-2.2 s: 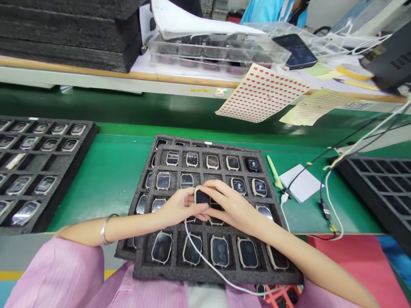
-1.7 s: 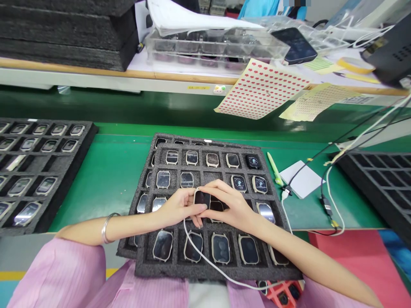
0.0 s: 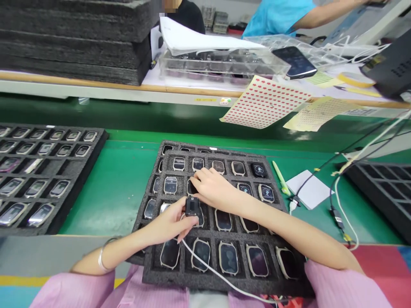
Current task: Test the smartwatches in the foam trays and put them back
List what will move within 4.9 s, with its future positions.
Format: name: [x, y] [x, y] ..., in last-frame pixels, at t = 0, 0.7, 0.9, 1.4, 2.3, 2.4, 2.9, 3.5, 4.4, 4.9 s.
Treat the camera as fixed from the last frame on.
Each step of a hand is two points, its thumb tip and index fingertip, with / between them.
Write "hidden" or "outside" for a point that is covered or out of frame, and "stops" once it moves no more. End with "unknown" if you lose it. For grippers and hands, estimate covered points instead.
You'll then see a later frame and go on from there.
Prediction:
black charging puck with white cable: [192, 206] hidden hidden hidden hidden hidden hidden [176, 219] [168, 213] [164, 215]
silver square smartwatch: [193, 187] [193, 202] [191, 205] [191, 209] [192, 211] [192, 211] [193, 204] hidden hidden [195, 187]
silver square smartwatch: [170, 185] [170, 185] [170, 185] [170, 185] [170, 185] [170, 185] [170, 185] [168, 184] [174, 208] [175, 223]
left hand: [199, 216]/[198, 209] [200, 214]/[199, 203] [199, 209]/[197, 207] [199, 212]/[197, 209] [197, 214]/[195, 212] [197, 214]/[196, 212] [200, 221]/[199, 207] [183, 231]/[185, 221] [181, 224]/[181, 210] [181, 228]/[171, 208]
right hand: [194, 193]/[194, 185] [194, 211]/[187, 199] [193, 212]/[186, 197] [193, 216]/[188, 200] [189, 219]/[189, 202] [189, 220]/[189, 203] [193, 212]/[191, 200] [176, 190]/[175, 181] [181, 214]/[172, 196] [181, 233]/[173, 210]

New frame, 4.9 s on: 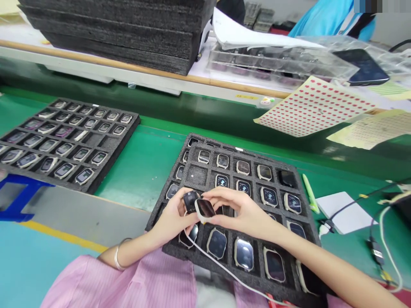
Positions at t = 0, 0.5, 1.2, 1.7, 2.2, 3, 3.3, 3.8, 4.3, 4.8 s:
black charging puck with white cable: [191, 201] [183, 207] [189, 216] [195, 219] [202, 203] [190, 205] [191, 213] [200, 216] [202, 201] [204, 209]
silver square smartwatch: [205, 209] [209, 207] [212, 226] [218, 234] [228, 198] [219, 213] [219, 223] [220, 251] [239, 195] [215, 212]
left hand: [208, 216]/[197, 197] [205, 215]/[194, 204] [211, 230]/[198, 205] [217, 237]/[206, 199] [212, 218]/[208, 209] [212, 209]/[207, 211] [216, 226]/[208, 213] [223, 256]/[210, 210] [221, 216]/[220, 200] [214, 240]/[230, 218]
right hand: [209, 219]/[201, 198] [214, 214]/[204, 202] [222, 246]/[204, 217] [232, 258]/[207, 222] [240, 199]/[222, 193] [226, 222]/[211, 202] [228, 243]/[210, 210] [235, 282]/[207, 229] [249, 193]/[229, 189] [217, 221]/[207, 204]

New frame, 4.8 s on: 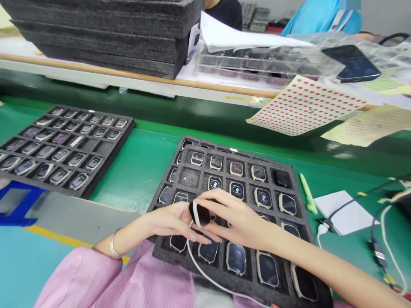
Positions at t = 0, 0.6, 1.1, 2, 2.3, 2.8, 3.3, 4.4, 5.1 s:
black charging puck with white cable: [192, 211] hidden hidden hidden hidden [192, 229] [185, 240] hidden hidden
silver square smartwatch: [202, 214] [199, 213] [195, 213] [192, 213] [194, 216] [190, 178] stops
silver square smartwatch: [181, 199] [181, 199] [181, 199] [181, 199] [181, 199] [181, 199] [180, 200] [184, 232] [185, 232]
left hand: [200, 243]/[218, 220] [208, 222]/[209, 212] [203, 217]/[200, 217] [201, 219]/[197, 222] [203, 237]/[200, 221] [197, 259]/[197, 241] [189, 262]/[195, 246] [194, 238]/[190, 235] [195, 239]/[190, 236]
right hand: [205, 223]/[194, 207] [202, 218]/[194, 202] [196, 225]/[189, 200] [194, 285]/[175, 244] [192, 228]/[184, 216] [185, 190]/[187, 177] [181, 211]/[182, 201] [186, 244]/[178, 223] [186, 246]/[179, 218]

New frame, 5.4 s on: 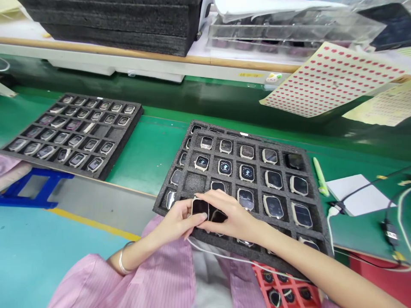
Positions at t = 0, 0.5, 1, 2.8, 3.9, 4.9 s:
silver square smartwatch: [200, 209] [205, 210] [205, 208] [198, 184] stops
silver square smartwatch: [218, 187] [218, 187] [218, 187] [217, 197] [215, 213] [217, 212]
left hand: [209, 214]/[204, 215] [208, 211]/[212, 223] [211, 214]/[208, 217] [223, 208]/[219, 207] [221, 217]/[217, 220] [226, 218]/[222, 214]
right hand: [200, 223]/[193, 196] [210, 207]/[199, 198] [209, 223]/[198, 196] [223, 207]/[211, 191] [214, 228]/[208, 199] [217, 219]/[208, 196]

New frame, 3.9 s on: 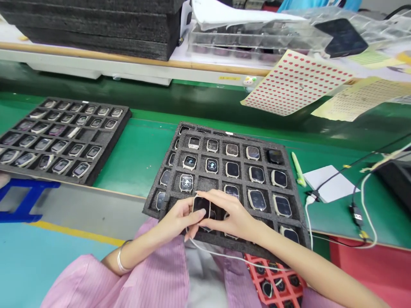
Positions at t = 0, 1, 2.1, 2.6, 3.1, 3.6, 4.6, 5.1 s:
silver square smartwatch: [201, 207] [203, 206] [203, 209] [203, 209] [203, 209] [210, 201] [202, 209] [201, 209]
left hand: [207, 211]/[205, 214] [211, 212]/[209, 208] [211, 214]/[210, 210] [210, 213]/[210, 210] [210, 214]/[210, 209] [195, 191]/[203, 215] [209, 212]/[210, 209] [206, 212]/[206, 211]
right hand: [201, 222]/[195, 194] [204, 214]/[195, 192] [203, 217]/[194, 197] [203, 217]/[194, 196] [202, 217]/[194, 195] [206, 212]/[203, 190] [202, 215]/[196, 196] [200, 215]/[195, 197]

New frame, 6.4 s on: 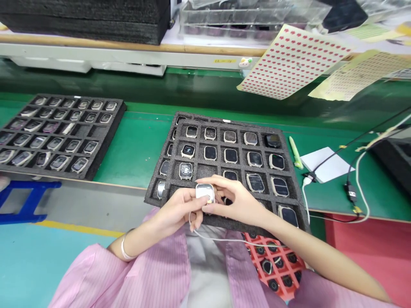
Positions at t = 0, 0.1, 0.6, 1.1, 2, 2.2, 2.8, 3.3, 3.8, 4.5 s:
silver square smartwatch: [205, 193] [205, 198] [207, 198] [213, 176] stops
silver square smartwatch: [231, 178] [231, 178] [231, 178] [235, 182] [228, 196] [226, 199] [227, 201] stops
left hand: [210, 195]/[208, 208] [211, 202]/[209, 210] [213, 203]/[215, 198] [215, 202]/[214, 211] [237, 208]/[232, 200] [235, 203]/[229, 202] [233, 205]/[227, 204] [231, 205]/[230, 205] [230, 203]/[235, 210] [232, 205]/[228, 204]
right hand: [204, 205]/[196, 183] [209, 209]/[197, 186] [208, 208]/[200, 188] [229, 187]/[226, 175] [232, 206]/[223, 191] [229, 209]/[219, 192] [228, 211]/[221, 190] [227, 215]/[221, 190] [234, 198]/[226, 190] [228, 215]/[221, 189]

